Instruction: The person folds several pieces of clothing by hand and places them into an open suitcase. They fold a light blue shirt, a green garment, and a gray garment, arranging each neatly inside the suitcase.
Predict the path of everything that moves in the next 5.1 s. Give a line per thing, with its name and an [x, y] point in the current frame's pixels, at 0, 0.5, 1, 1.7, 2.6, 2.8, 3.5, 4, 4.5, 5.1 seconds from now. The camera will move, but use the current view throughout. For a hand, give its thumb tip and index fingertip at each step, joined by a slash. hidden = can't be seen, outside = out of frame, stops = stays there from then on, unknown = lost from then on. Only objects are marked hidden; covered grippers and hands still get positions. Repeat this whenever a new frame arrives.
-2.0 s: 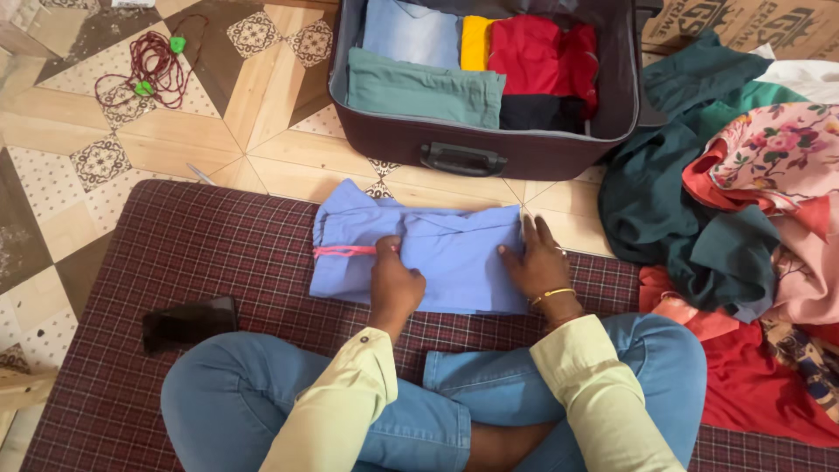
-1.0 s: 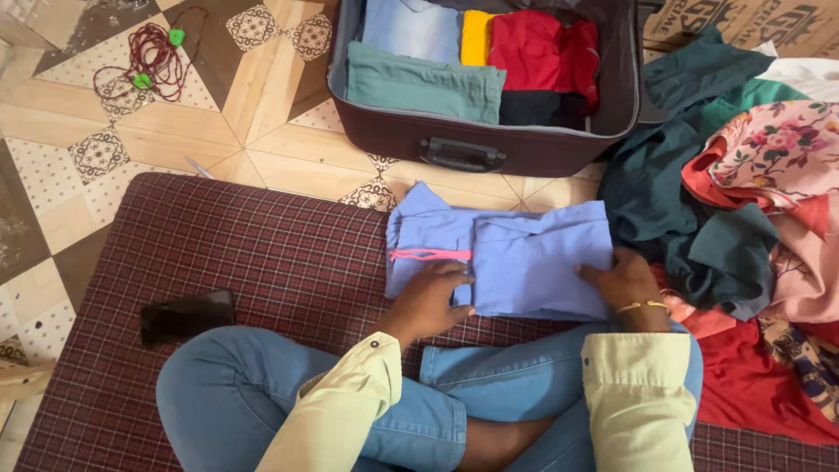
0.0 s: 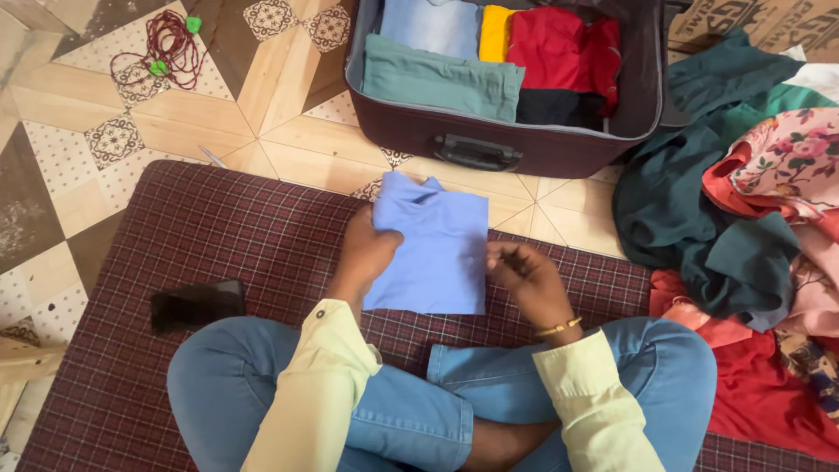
light blue garment: [430, 249] [430, 246] [474, 220] [443, 258] [430, 270] [430, 275] [437, 276] stops
left hand: [397, 235]/[395, 217] [396, 231]/[377, 210] [446, 237]/[456, 209] [411, 268]/[393, 256] [403, 238]/[415, 228] [401, 262]/[410, 257] [414, 283]/[422, 253] [399, 285]/[403, 264] [433, 283]/[433, 269] [417, 259]/[412, 246]
right hand: [488, 267]/[486, 249] [472, 252]/[465, 248] [503, 261]/[482, 228] [503, 253]/[506, 243] [453, 276]/[454, 258] [450, 276]/[452, 258] [463, 256]/[465, 233] [454, 265]/[462, 280] [458, 283]/[464, 285] [465, 266]/[468, 276]

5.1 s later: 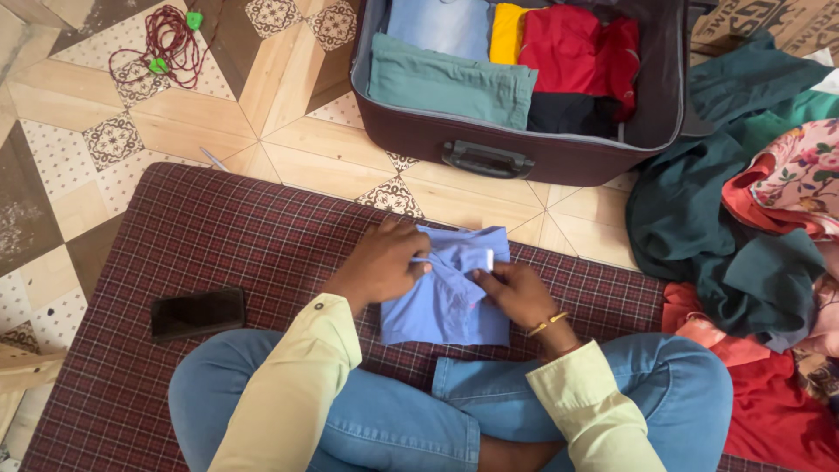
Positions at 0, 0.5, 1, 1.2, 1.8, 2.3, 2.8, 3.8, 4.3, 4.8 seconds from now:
light blue garment: [446, 288] [440, 288] [440, 285] [446, 288] [449, 286] [448, 282] [467, 270] [587, 73] [583, 102] [570, 118]
left hand: [425, 270]/[421, 256] [429, 267]/[424, 251] [425, 254]/[412, 238] [431, 264]/[424, 237] [449, 322]/[433, 236] [432, 284]/[421, 267] [438, 266]/[428, 236] [546, 93]/[556, 50] [538, 114]/[556, 92] [526, 138]/[567, 100]
right hand: [476, 276]/[478, 286] [461, 295]/[463, 240] [476, 267]/[467, 242] [469, 271]/[458, 243] [449, 294]/[471, 236] [459, 289]/[514, 271] [487, 279]/[497, 260] [606, 74]/[673, 37] [624, 95]/[624, 74] [587, 165]/[575, 96]

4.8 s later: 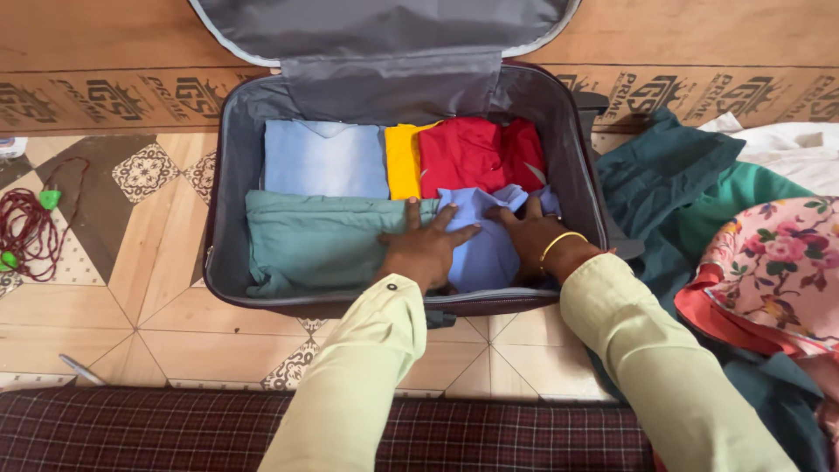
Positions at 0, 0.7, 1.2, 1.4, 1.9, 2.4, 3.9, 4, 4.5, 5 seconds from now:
light blue garment: [488, 239] [500, 223] stops
mint green garment: [728, 194] [728, 194] [728, 194] [728, 194] [728, 194] [728, 194] outside outside [639, 349] [535, 347]
pink floral garment: [776, 269] [776, 269] [776, 269] [776, 269] [776, 269] [718, 328] outside stops
left hand: [442, 275]/[479, 224] [460, 292]/[436, 263] [560, 461]/[562, 423] outside/[585, 431] [571, 450]/[576, 418] [575, 446]/[577, 415] outside/[608, 432] outside/[631, 443] [528, 467]/[526, 441] outside/[379, 469]
right hand: [519, 290]/[489, 210] [518, 288]/[539, 277] [640, 399]/[653, 372] [810, 426]/[830, 411] outside [739, 425]/[753, 385] outside outside outside [645, 394]/[618, 383]

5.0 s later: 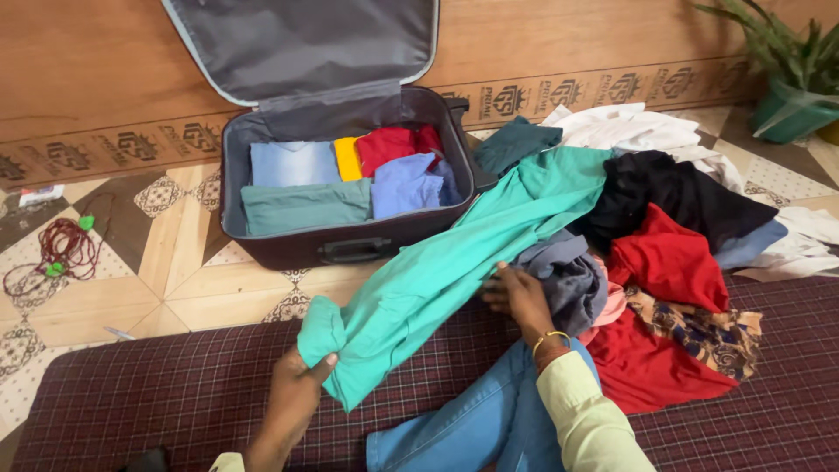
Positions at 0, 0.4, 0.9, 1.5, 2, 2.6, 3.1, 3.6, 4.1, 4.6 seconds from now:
mint green garment: [446, 269] [408, 310] [297, 381] [295, 371] [299, 368] [348, 346] [343, 337] [346, 328] [330, 319] [240, 337]
pink floral garment: [607, 304] [607, 304] [484, 240] [523, 221] stops
gray garment: [566, 275] [566, 275] [554, 251] [584, 232] stops
left hand: [337, 354]/[339, 334] [254, 378]/[269, 355] [93, 449]/[78, 448] [249, 443]/[263, 370] [283, 428]/[292, 381] [278, 425]/[283, 408] [240, 446]/[238, 415] [233, 380]/[218, 373] [189, 363]/[173, 349] [2, 388]/outside
right hand: [504, 265]/[496, 273] [547, 238]/[544, 235] [533, 241]/[539, 241] [377, 373]/[374, 329] [448, 275]/[441, 276] [554, 238]/[572, 234] [443, 341]/[434, 305] [463, 321]/[439, 304] [466, 283]/[447, 274] [458, 312]/[458, 299]

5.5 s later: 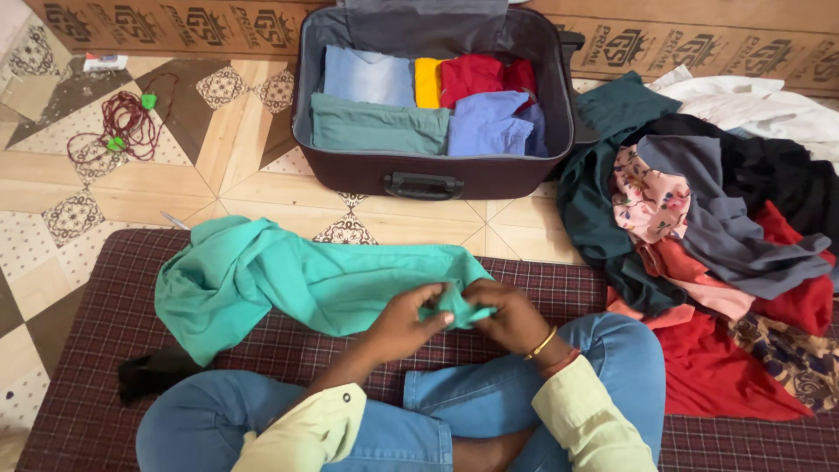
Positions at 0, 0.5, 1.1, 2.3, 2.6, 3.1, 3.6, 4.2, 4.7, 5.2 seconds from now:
mint green garment: [308, 278] [310, 279] [312, 279] [352, 268] [348, 272] [340, 269] [338, 266] [393, 270] [382, 272] [404, 254]
left hand: [453, 318]/[450, 290] [451, 274]/[439, 279] [479, 292]/[477, 277] [466, 290]/[461, 280] [480, 301]/[470, 293] [483, 314]/[475, 295] [443, 318]/[453, 280] [394, 312]/[383, 298] [297, 311]/[288, 292] [219, 295]/[219, 272]
right hand: [473, 324]/[464, 306] [475, 311]/[470, 300] [483, 284]/[485, 275] [651, 248]/[638, 244] [650, 249]/[638, 251] [491, 316]/[483, 298] [543, 301]/[533, 280] [566, 282]/[567, 274] [583, 278]/[576, 270] [680, 253]/[671, 231]

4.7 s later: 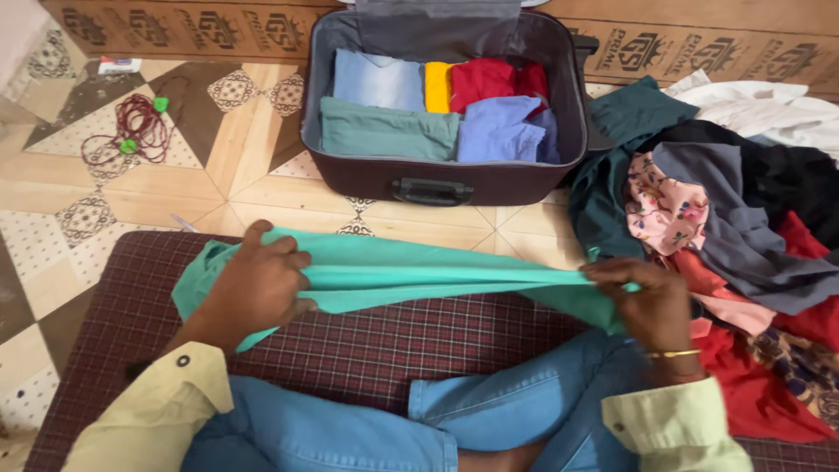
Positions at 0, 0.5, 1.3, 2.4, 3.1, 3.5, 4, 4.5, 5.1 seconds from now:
mint green garment: [393, 273] [416, 257] [455, 298] [462, 288] [476, 272] [483, 279] [471, 272] [443, 276] [439, 277]
left hand: [309, 309]/[300, 290] [233, 292]/[233, 269] [252, 350]/[248, 319] [200, 256]/[202, 235] [275, 218]/[242, 198] [296, 279]/[272, 282] [240, 258]/[221, 258] [190, 261]/[159, 257] [300, 369]/[300, 353]
right hand: [600, 286]/[593, 276] [704, 263]/[695, 240] [795, 244]/[783, 245] [758, 225]/[758, 218] [717, 236]/[718, 227] [632, 245]/[643, 209] [408, 392]/[383, 323] [402, 363]/[387, 332] [403, 349]/[402, 341]

